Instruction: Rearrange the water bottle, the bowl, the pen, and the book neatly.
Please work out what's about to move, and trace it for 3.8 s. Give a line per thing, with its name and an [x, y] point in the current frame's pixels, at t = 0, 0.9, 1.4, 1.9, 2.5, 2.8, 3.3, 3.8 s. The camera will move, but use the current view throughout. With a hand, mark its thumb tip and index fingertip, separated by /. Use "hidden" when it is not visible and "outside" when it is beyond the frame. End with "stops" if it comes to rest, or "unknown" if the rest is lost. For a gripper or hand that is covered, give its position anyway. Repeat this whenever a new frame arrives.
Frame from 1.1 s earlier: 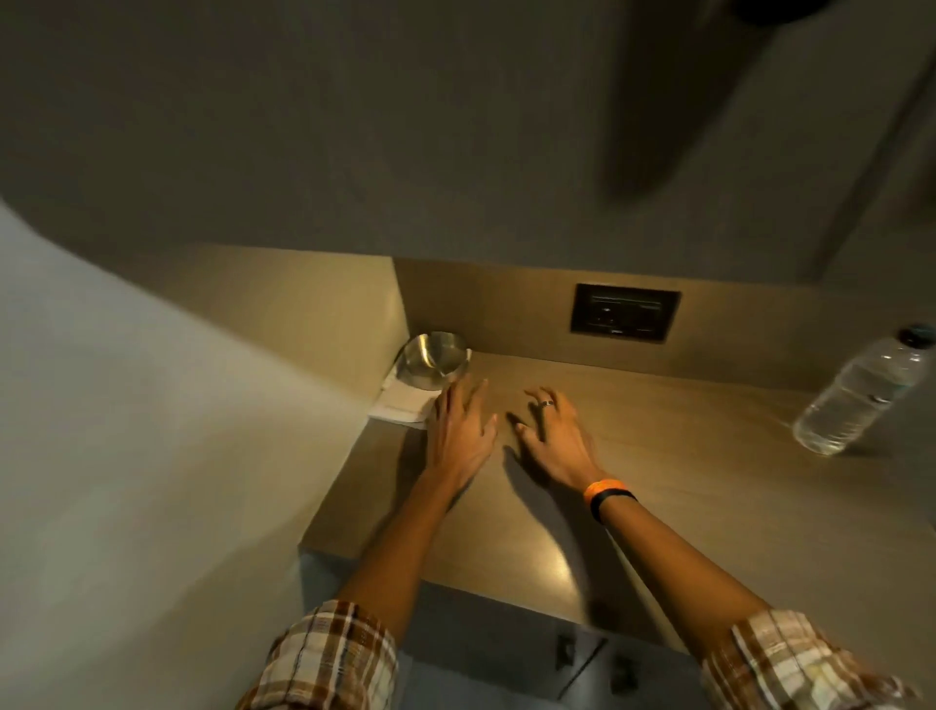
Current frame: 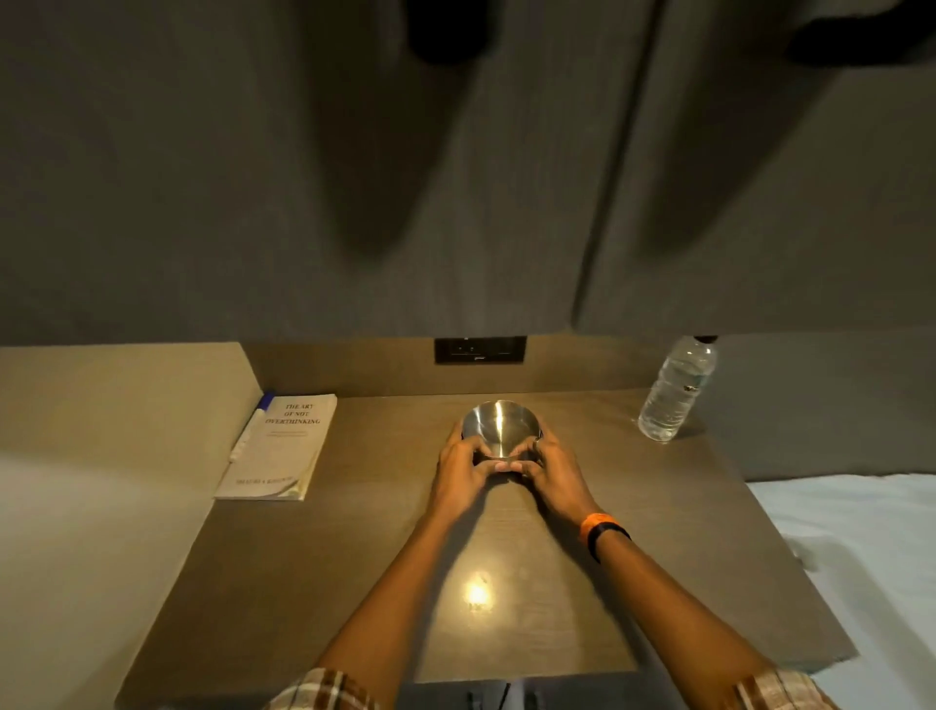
round steel bowl: [500, 430] [526, 424] stops
white marker pen with blue cap: [252, 426] [252, 426] [248, 427] [365, 427] [402, 438] [395, 439] stops
left hand: [516, 470]/[511, 464] [448, 457]/[437, 426] [277, 458]/[263, 441] [372, 445]/[379, 428] [399, 480]/[404, 444] [401, 481]/[398, 455] [310, 484]/[314, 449] [264, 498]/[266, 472]
right hand: [512, 462]/[516, 468] [507, 457]/[497, 443] [315, 459]/[308, 454] [378, 455]/[370, 433] [409, 471]/[402, 439] [411, 477]/[392, 445] [308, 490]/[306, 460] [285, 495]/[305, 453]

